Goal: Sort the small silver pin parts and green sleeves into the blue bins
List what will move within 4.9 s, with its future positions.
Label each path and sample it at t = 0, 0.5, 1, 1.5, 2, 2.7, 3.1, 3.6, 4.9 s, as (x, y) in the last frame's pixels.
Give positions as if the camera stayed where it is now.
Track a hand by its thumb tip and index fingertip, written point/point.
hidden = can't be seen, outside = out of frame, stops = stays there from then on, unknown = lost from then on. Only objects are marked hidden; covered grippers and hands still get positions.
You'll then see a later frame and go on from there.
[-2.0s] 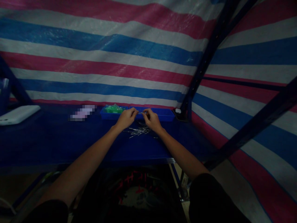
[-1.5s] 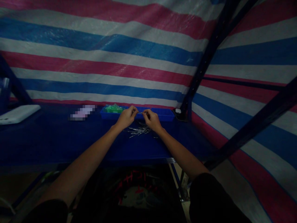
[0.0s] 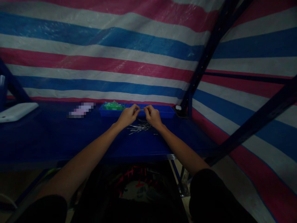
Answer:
right hand: (144, 108)/(144, 111) (143, 109)/(143, 111) (144, 109)/(143, 111) (144, 109)/(144, 112) (143, 110)/(142, 111) (142, 111)/(142, 112) (143, 110)/(142, 110) (143, 110)/(142, 109) (141, 111)/(138, 113)

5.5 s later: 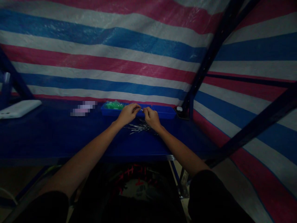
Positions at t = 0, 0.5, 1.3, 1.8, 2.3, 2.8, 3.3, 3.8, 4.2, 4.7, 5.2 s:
small silver pin: (142, 109) (141, 110) (142, 111) (142, 111) (149, 105) hidden hidden hidden hidden hidden hidden
pile of silver pins: (140, 128) (140, 128) (140, 128) (140, 128) (140, 128) (143, 126) (146, 123) (138, 126) stops
left hand: (140, 109)/(141, 109) (140, 110)/(139, 113) (141, 113)/(141, 115) (141, 112)/(141, 114) (141, 113)/(141, 112) (140, 136)/(141, 120) (145, 124)/(145, 123) (133, 116)/(138, 113) (129, 114)/(133, 108) (119, 116)/(123, 112) (119, 123)/(121, 122)
right hand: (144, 109)/(142, 112) (142, 111)/(142, 114) (144, 110)/(145, 115) (144, 111)/(143, 114) (150, 106)/(147, 104) (154, 132)/(153, 118) (140, 131)/(140, 119) (138, 126)/(138, 117) (139, 121)/(139, 119) stops

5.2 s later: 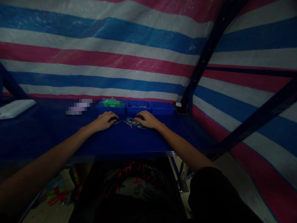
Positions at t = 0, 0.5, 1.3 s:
small silver pin: (117, 122) (130, 105) (138, 109)
left hand: (116, 120)/(118, 119) (128, 109)/(130, 106) (136, 111)/(138, 108)
right hand: (135, 119)/(136, 117) (134, 117)/(135, 115) (140, 111)/(140, 114)

